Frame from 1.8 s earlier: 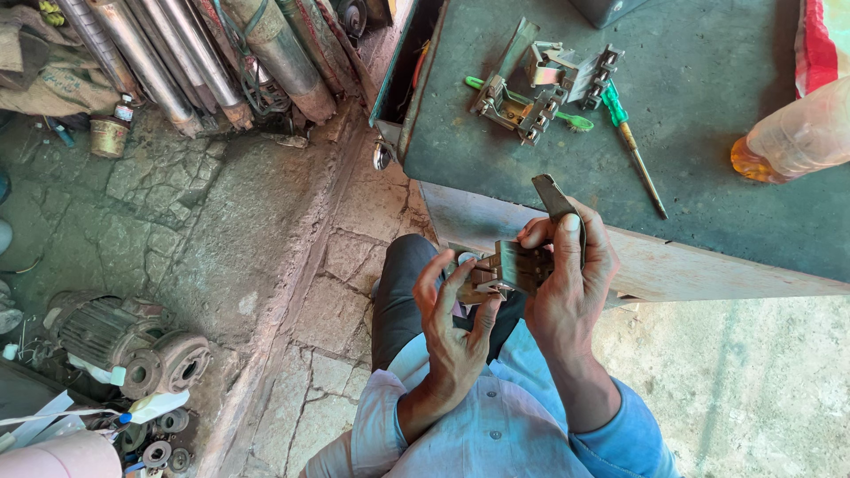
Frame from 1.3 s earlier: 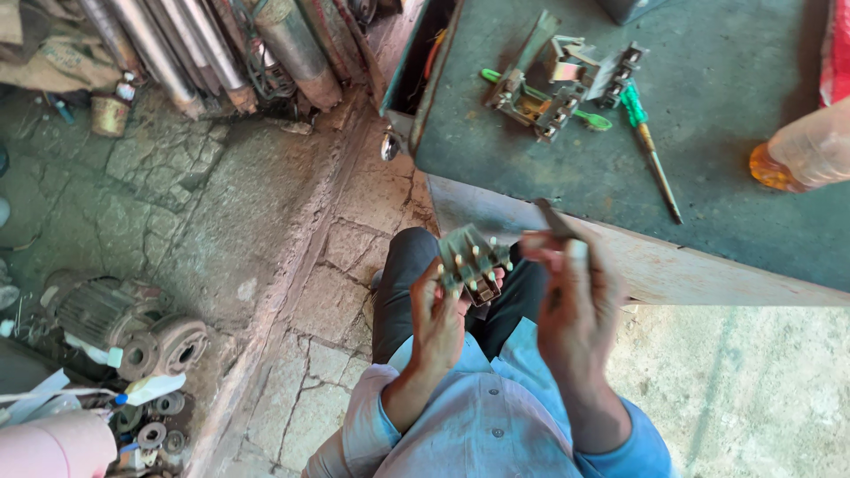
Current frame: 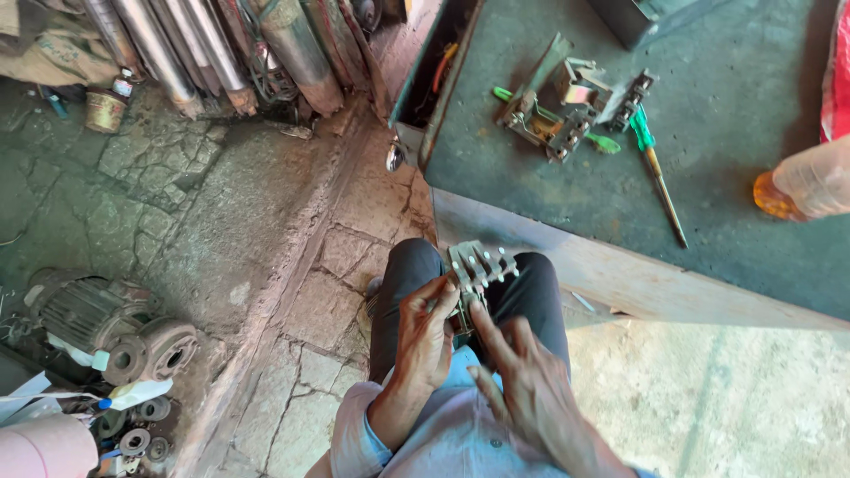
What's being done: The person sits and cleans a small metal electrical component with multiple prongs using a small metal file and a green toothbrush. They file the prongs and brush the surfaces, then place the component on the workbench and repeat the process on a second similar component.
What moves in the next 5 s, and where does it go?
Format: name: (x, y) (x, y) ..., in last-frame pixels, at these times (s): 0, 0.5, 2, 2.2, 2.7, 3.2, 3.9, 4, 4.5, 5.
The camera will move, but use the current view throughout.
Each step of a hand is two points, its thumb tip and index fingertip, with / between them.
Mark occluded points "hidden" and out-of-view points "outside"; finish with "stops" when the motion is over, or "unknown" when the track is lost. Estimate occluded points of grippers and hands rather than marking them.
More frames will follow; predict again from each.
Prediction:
multi-pronged metal contact assembly: (477, 274) (474, 271) (509, 276) (504, 273) (519, 271) (504, 269) (512, 276) (514, 270) (539, 296) (542, 293)
flat dark metal file: (481, 340) (479, 333) (555, 332) (551, 329) (503, 319) (502, 337) (498, 332) (499, 326) (624, 346) (592, 347)
left hand: (453, 285)/(469, 278) (451, 279)/(466, 278) (481, 275)/(493, 260) (478, 275)/(488, 258) (491, 281)/(501, 266) (476, 276)/(487, 262) (482, 285)/(495, 274) (485, 283)/(501, 277) (503, 297)/(519, 276) (510, 293)/(524, 276)
right hand: (471, 358)/(478, 296) (462, 365)/(477, 294) (584, 323)/(550, 356) (576, 327)/(540, 334) (504, 338)/(507, 295) (481, 353)/(496, 285) (481, 359)/(503, 288) (489, 352)/(504, 297) (636, 369)/(614, 324) (591, 375)/(594, 326)

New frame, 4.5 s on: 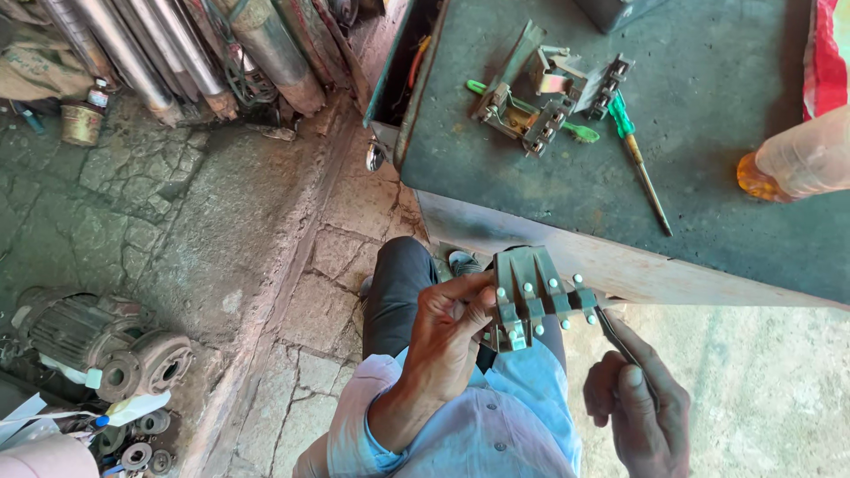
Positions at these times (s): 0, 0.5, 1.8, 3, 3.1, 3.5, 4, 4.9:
multi-pronged metal contact assembly: (529, 295) (532, 291) (486, 266) (498, 273) (490, 270) (485, 263) (490, 271) (487, 270)
flat dark metal file: (618, 341) (586, 343) (482, 332) (487, 335) (480, 330) (480, 332) (487, 338) (482, 341)
left hand: (491, 298)/(507, 274) (500, 292)/(513, 274) (457, 279)/(472, 269) (467, 284)/(481, 276) (461, 282)/(476, 272) (455, 279)/(470, 270) (461, 283)/(477, 280) (457, 281)/(474, 271)
right hand: (630, 364)/(608, 319) (586, 370)/(587, 321) (507, 338)/(482, 280) (500, 347)/(481, 291) (498, 343)/(483, 288) (500, 348)/(482, 290) (501, 362)/(485, 292) (485, 360)/(486, 285)

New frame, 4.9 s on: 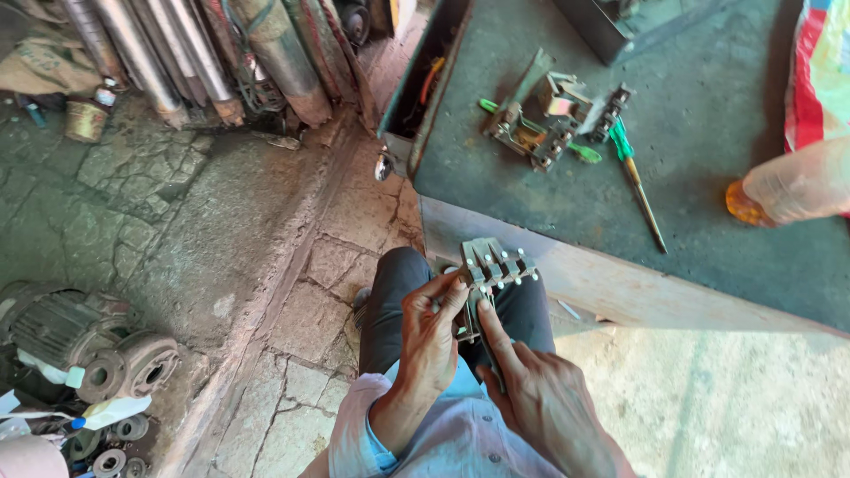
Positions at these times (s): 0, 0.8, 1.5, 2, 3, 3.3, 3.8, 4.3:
multi-pronged metal contact assembly: (490, 271) (504, 307) (531, 347) (515, 349) (502, 337) (501, 335) (499, 339) (484, 335)
flat dark metal file: (483, 339) (565, 304) (563, 269) (537, 267) (522, 290) (519, 309) (519, 315) (491, 312)
left hand: (461, 280)/(477, 271) (475, 310)/(485, 298) (509, 355)/(501, 324) (515, 371)/(516, 312) (504, 351)/(498, 317) (510, 355)/(511, 339) (508, 356)/(509, 335) (505, 347)/(497, 330)
right hand: (485, 358)/(489, 285) (580, 318)/(553, 305) (584, 282)/(537, 282) (555, 276)/(519, 285) (534, 301)/(511, 280) (527, 328)/(515, 302) (536, 340)/(519, 308) (532, 352)/(506, 312)

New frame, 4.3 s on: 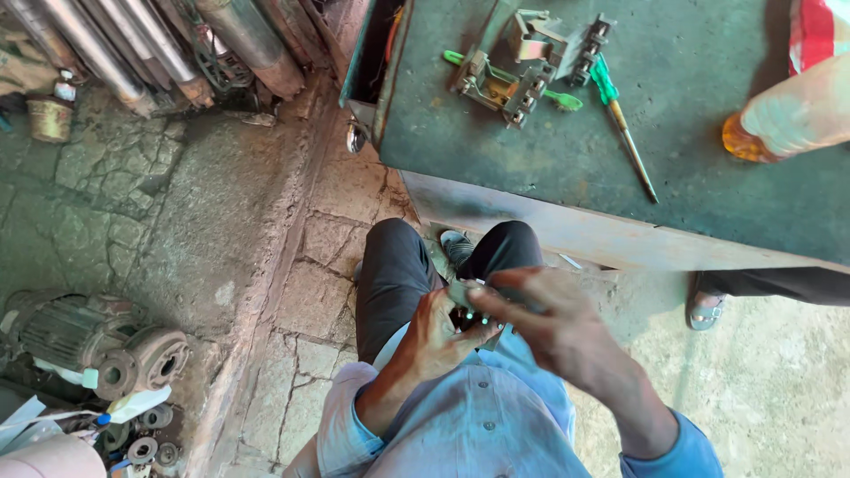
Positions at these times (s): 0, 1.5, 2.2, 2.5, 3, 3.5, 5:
multi-pronged metal contact assembly: (473, 315) (482, 310) (465, 302) (469, 311) (455, 311) (456, 305) (471, 303)
flat dark metal file: (475, 293) (500, 298) (485, 291) (466, 290) (461, 291) (468, 289) (502, 293)
right hand: (522, 329)/(490, 293) (511, 305)/(501, 286) (526, 329)/(494, 291) (514, 320)/(486, 287) (519, 328)/(482, 296) (517, 321)/(481, 289) (533, 303)/(506, 279)

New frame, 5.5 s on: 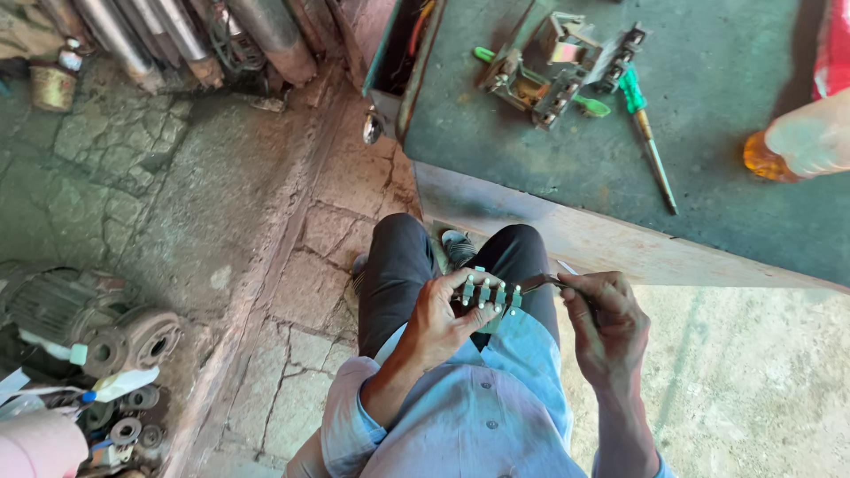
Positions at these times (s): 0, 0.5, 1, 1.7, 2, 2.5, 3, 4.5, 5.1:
multi-pronged metal contact assembly: (486, 297) (500, 290) (492, 285) (496, 288) (544, 252) (667, 126) (656, 112) stops
multi-pronged contact assembly with brass frame: (531, 89) (531, 89) (531, 89) (531, 89) (531, 89) (531, 89) (531, 89) (492, 329) (487, 331)
flat dark metal file: (538, 283) (552, 290) (532, 287) (540, 286) (592, 277) (621, 277) (622, 274) (505, 306) (515, 322)
left hand: (498, 308)/(498, 290) (494, 291)/(507, 270) (490, 292)/(500, 269) (491, 293)/(502, 270) (535, 261)/(549, 232) (661, 154)/(705, 127) (566, 150)/(553, 91) (506, 339)/(513, 313) (491, 346)/(493, 327)
right hand: (568, 294)/(563, 278) (575, 296)/(578, 284) (547, 289)/(541, 282) (554, 300)/(545, 283) (602, 291)/(607, 286) (636, 294)/(645, 285) (635, 290)/(641, 284) (531, 327)/(514, 301) (538, 346)/(514, 308)

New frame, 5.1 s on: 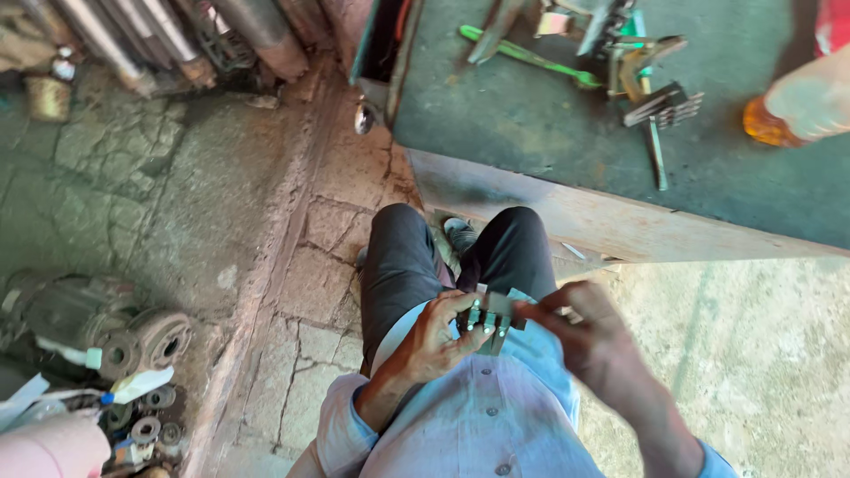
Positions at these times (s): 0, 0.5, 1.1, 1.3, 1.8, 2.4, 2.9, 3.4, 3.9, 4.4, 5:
multi-pronged contact assembly with brass frame: (487, 319) (480, 325) (479, 316) (481, 314) (482, 315) (484, 313) (483, 314) (488, 319) (477, 318) (480, 324) (469, 319)
flat dark metal file: (514, 308) (497, 305) (539, 271) (537, 273) (553, 275) (544, 283) (533, 296) (491, 299) (453, 293) (481, 301) (475, 301)
left hand: (492, 334)/(493, 315) (494, 333)/(490, 308) (485, 325)/(494, 307) (485, 323)/(494, 307) (487, 323)/(497, 306) (484, 322)/(495, 306) (489, 325)/(495, 304) (488, 332)/(484, 298) (484, 331)/(482, 306) (488, 332)/(486, 309) (477, 327)/(478, 312)
right hand: (539, 330)/(512, 294) (534, 334)/(495, 300) (552, 294)/(545, 270) (553, 287)/(544, 275) (560, 284)/(552, 277) (556, 278)/(553, 256) (542, 301)/(539, 285) (504, 303)/(507, 299) (487, 301)/(500, 296) (489, 308)/(508, 304) (486, 312)/(505, 305)

